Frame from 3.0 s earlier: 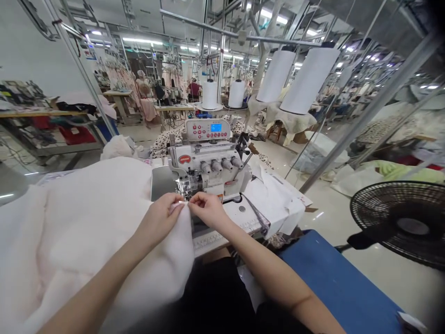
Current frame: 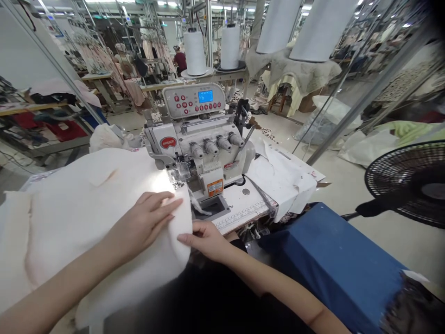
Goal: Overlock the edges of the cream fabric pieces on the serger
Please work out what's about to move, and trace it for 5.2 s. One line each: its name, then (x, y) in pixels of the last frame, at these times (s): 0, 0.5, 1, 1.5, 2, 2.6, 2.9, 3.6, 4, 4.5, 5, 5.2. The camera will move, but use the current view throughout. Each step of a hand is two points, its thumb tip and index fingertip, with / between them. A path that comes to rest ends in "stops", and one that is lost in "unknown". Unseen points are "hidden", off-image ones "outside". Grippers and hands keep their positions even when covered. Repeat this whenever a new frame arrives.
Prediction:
cream fabric piece: (136, 237) (134, 232) (139, 225) (131, 212) (129, 206) (128, 196) (136, 198) (131, 201) (126, 198) (114, 192) (102, 187) (83, 197)
left hand: (168, 215)/(183, 201) (168, 213)/(181, 197) (125, 221)/(126, 216) (170, 219)/(184, 204) (172, 215)/(184, 198) (175, 207)/(185, 190) (170, 245)/(180, 232) (165, 256)/(178, 249) (146, 225)/(161, 211) (146, 200)/(169, 191) (153, 170)/(161, 170) (136, 180)/(151, 169)
right hand: (179, 241)/(179, 241) (178, 232)/(178, 234) (169, 234)/(176, 236) (176, 222)/(183, 231) (177, 228)/(181, 228) (175, 230)/(178, 227) (183, 248)/(180, 246) (183, 248)/(175, 247) (193, 240)/(187, 244) (187, 203)/(185, 207) (204, 215)/(199, 213) (202, 216)/(200, 217)

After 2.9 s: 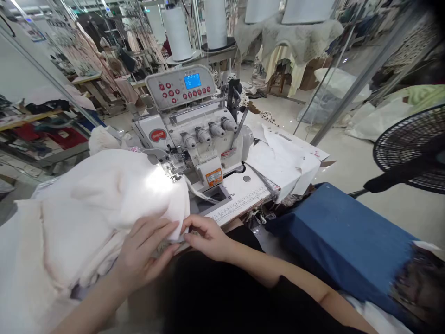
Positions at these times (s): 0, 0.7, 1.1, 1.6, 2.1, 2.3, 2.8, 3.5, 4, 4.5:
cream fabric piece: (132, 195) (126, 198) (120, 195) (109, 190) (101, 187) (84, 199) outside hidden hidden hidden
cream fabric piece: (49, 237) (49, 237) (49, 237) (49, 237) (49, 237) (49, 237) (49, 237) (49, 237) (49, 237) outside
left hand: (172, 236)/(180, 224) (167, 247)/(179, 239) (146, 220)/(159, 205) (144, 196)/(167, 185) (149, 166)/(157, 166) (133, 178)/(147, 165) outside/(74, 304) unknown
right hand: (185, 238)/(181, 237) (184, 238)/(175, 238) (191, 229)/(185, 234) (185, 195)/(183, 199) (205, 205)/(200, 204) (202, 206)/(201, 208) outside/(111, 308) unknown

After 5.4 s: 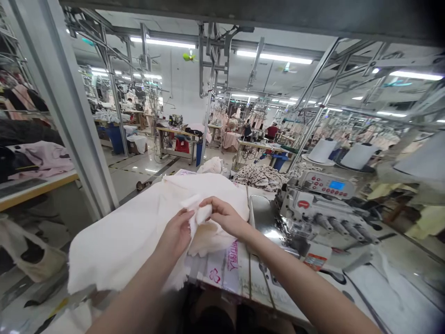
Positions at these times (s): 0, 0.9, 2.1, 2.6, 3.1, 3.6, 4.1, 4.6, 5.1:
cream fabric piece: (149, 232) (149, 237) (152, 211) (218, 240) (225, 241) (231, 255) (230, 262) (228, 258) (203, 232)
right hand: (212, 217)/(201, 208) (202, 198)/(204, 201) (247, 238)/(233, 239) (267, 254)/(284, 253) (275, 237)/(288, 245) (248, 215)/(250, 206) (248, 208)/(252, 214) (248, 218)/(253, 221) (286, 271)/(300, 281)

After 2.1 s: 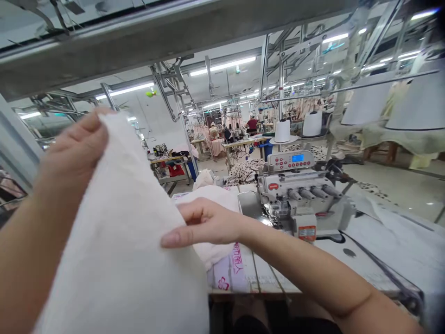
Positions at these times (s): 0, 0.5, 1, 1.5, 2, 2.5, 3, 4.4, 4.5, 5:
cream fabric piece: (125, 250) (205, 254) (215, 251) (222, 260) (219, 267) (216, 264) (189, 250) (258, 263) (261, 263) (260, 258)
right hand: (166, 245)/(163, 249) (208, 249)/(227, 242) (232, 231)/(247, 233) (206, 222)/(210, 213) (202, 216)/(211, 219) (202, 225)/(211, 224) (235, 256)/(252, 259) (283, 224)/(284, 225) (284, 222)/(283, 224) (288, 241)/(287, 244)

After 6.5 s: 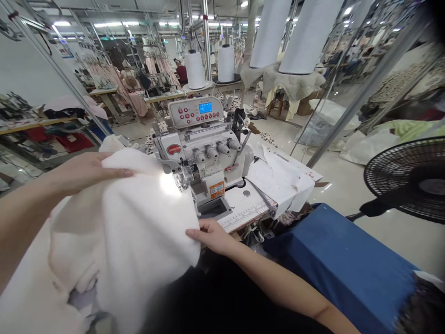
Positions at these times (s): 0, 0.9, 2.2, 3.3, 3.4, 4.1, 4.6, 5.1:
cream fabric piece: (136, 227) (141, 232) (143, 214) (137, 211) (135, 213) (139, 213) (148, 205) (139, 191)
left hand: (136, 167)/(124, 162) (176, 218)/(190, 205) (181, 210)/(190, 196) (155, 270)/(165, 263) (153, 276)/(164, 271) (164, 262)/(164, 255) (150, 245)/(167, 232) (155, 215)/(175, 205)
right hand: (187, 235)/(190, 239) (178, 238)/(179, 232) (183, 221)/(192, 233) (178, 274)/(164, 278) (174, 280)/(164, 283) (177, 275)/(166, 278) (203, 266)/(191, 273) (201, 219)/(192, 222)

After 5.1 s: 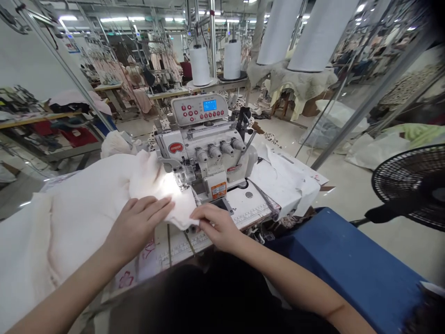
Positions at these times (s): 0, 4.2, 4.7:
cream fabric piece: (49, 241) outside outside
right hand: (202, 221)/(192, 223) (110, 178)/(110, 179) (33, 245)/(34, 242)

